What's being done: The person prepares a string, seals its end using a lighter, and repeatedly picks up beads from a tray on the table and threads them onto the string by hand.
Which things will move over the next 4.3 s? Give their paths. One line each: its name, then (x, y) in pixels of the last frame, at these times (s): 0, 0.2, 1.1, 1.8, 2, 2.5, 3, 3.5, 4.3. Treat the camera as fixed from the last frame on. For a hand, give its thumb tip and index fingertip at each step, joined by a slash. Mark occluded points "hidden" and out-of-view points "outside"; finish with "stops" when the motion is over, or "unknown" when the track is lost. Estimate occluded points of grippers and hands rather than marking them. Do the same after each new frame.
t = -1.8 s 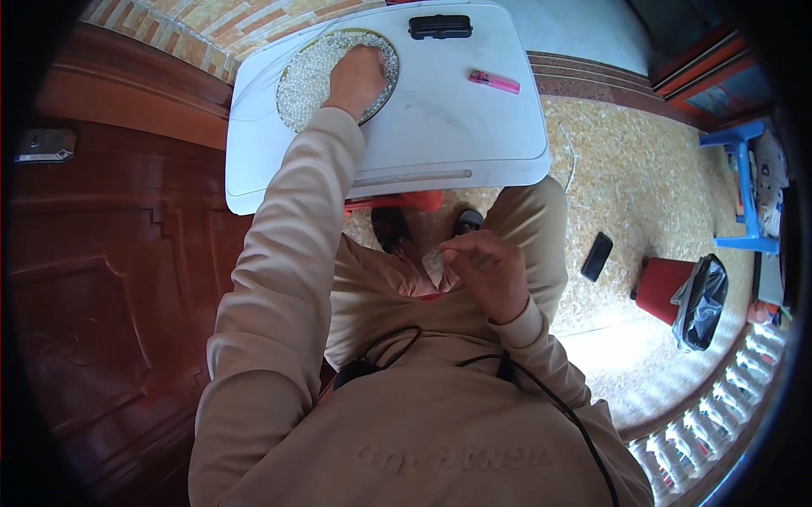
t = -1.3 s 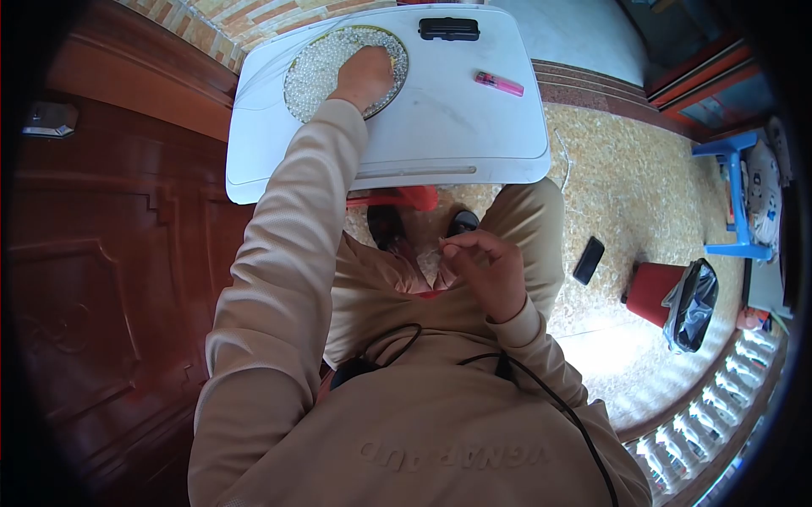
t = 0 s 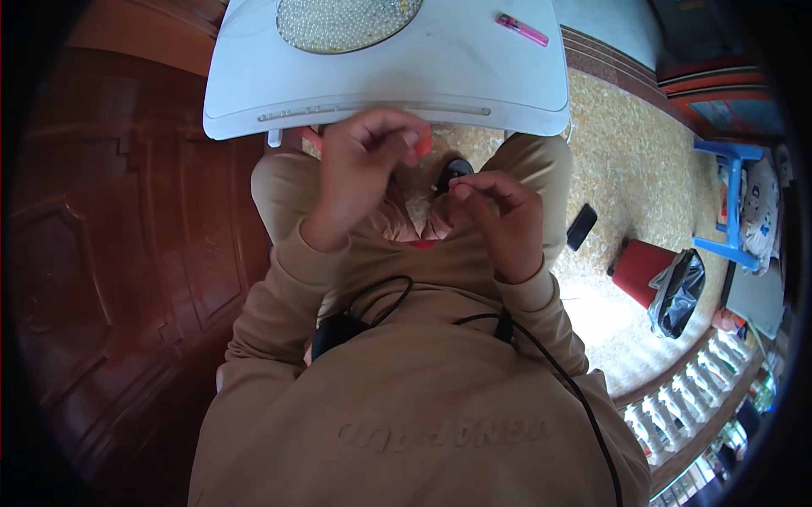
small shiny spacer bead: hidden (427, 160) (430, 178) (435, 177) (436, 178) (442, 183) hidden hidden hidden
left hand: (409, 136)/(418, 118) (424, 167)/(430, 146) (426, 186)/(428, 172) (433, 186)/(435, 170) (436, 189)/(437, 173) (435, 193)/(438, 179) (429, 172)/(439, 166) (354, 38)/(360, 36) (371, 68)/(378, 65)
right hand: (460, 196)/(455, 188) (456, 196)/(451, 188) (448, 202)/(443, 195) (446, 203)/(444, 196) (446, 203)/(443, 196) (444, 203)/(444, 197) (449, 196)/(448, 188) stops

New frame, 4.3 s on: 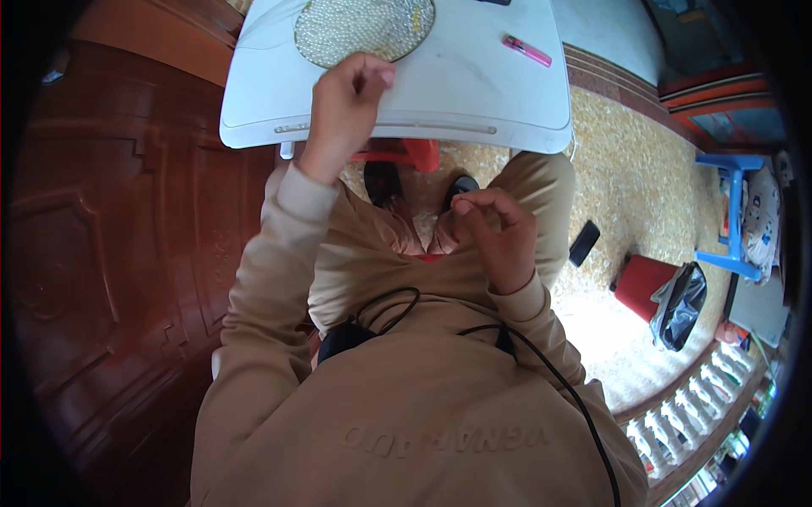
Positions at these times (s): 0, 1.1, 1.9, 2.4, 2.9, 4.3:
left hand: (385, 86)/(392, 83) (428, 183)/(441, 177) (429, 189)/(435, 180) (426, 187)/(433, 180) (432, 195)/(439, 187) (414, 8)/(421, 7)
right hand: (460, 211)/(458, 204) (455, 221)/(450, 220) (453, 218)/(450, 219) (454, 219)/(451, 219) (450, 222)/(449, 219) (462, 219)/(463, 203)

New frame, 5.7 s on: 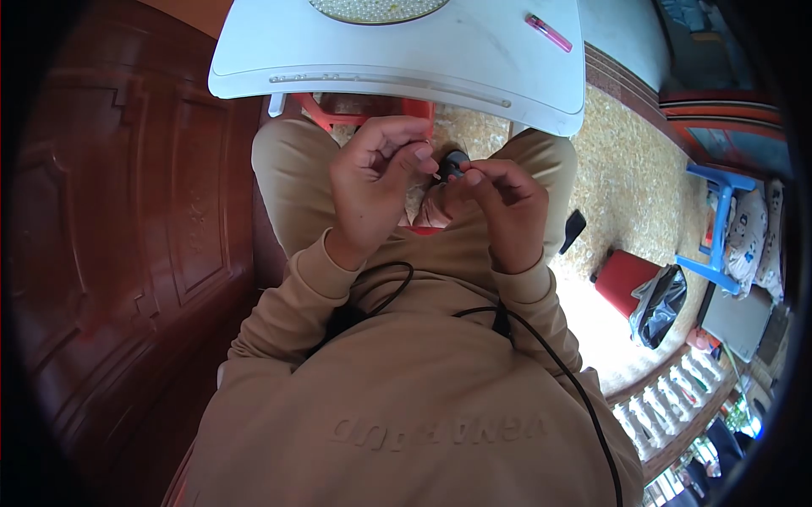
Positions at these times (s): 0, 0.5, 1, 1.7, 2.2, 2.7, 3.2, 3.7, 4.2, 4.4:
thin clear beading string: (461, 171) (454, 174) (455, 174) (453, 172) (452, 171) (473, 177) (464, 175) (465, 175) (453, 186) (451, 200)
left hand: (425, 149)/(429, 129) (432, 157)/(445, 142) (440, 161)/(452, 144) (453, 163)/(452, 146) (453, 161)/(451, 145) (458, 157)/(465, 148) (363, 18)/(362, 16) (377, 16)/(379, 14) (435, 165)/(452, 151) (431, 176)/(450, 158)
right hand: (468, 180)/(463, 170) (462, 189)/(458, 179) (462, 187)/(459, 177) (459, 187)/(456, 177) (458, 186)/(455, 178) (460, 188)/(462, 172) (469, 185)/(468, 175) (469, 182)/(470, 175) (459, 205)/(456, 198) (461, 215)/(456, 211)

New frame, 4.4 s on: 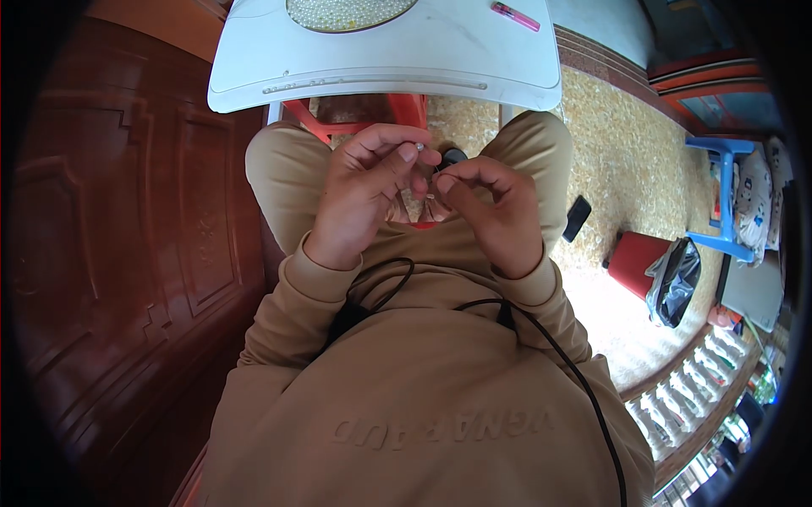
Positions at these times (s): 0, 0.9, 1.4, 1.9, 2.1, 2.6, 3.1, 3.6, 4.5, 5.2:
thin clear beading string: (434, 176) (437, 196) (454, 188) (456, 159) (462, 158) (462, 157) (447, 160) (438, 165) (438, 153) (442, 147)
white pearl bead: (420, 146) (432, 192) hidden hidden hidden hidden hidden hidden hidden hidden
small shiny spacer bead: hidden hidden hidden hidden hidden hidden (297, 56) (416, 155) (432, 135) hidden
left hand: (411, 153)/(426, 135) (419, 199)/(433, 187) (430, 190)/(447, 184) outside outside outside (301, 65)/(303, 50) (413, 163)/(414, 148) (431, 142)/(430, 127) (418, 110)/(429, 101)
right hand: (446, 189)/(441, 186) (450, 212)/(444, 205) (450, 201)/(443, 188) (463, 170)/(464, 157) (469, 169)/(471, 157) (469, 168)/(469, 158) (454, 171)/(453, 164) (443, 177)/(443, 169) (444, 165)/(442, 156) (446, 160)/(447, 150)

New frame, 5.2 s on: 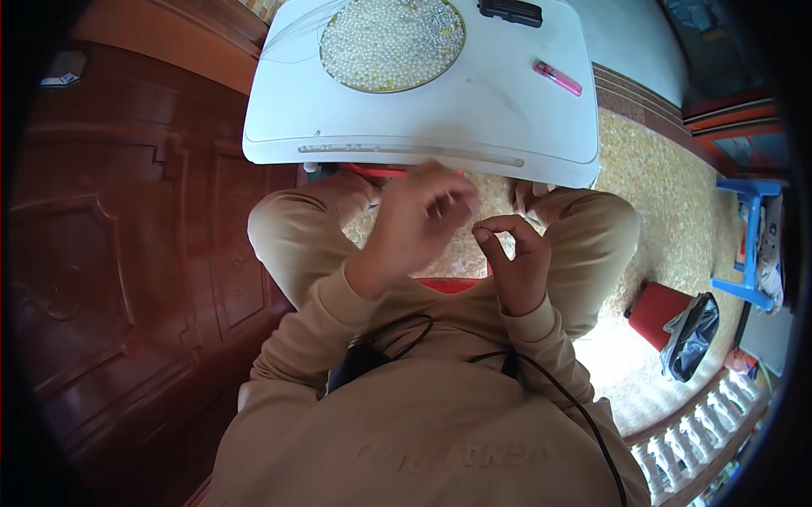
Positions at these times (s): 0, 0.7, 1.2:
left hand: (454, 193)/(466, 186) (366, 80)/(363, 83) (401, 112)/(408, 111)

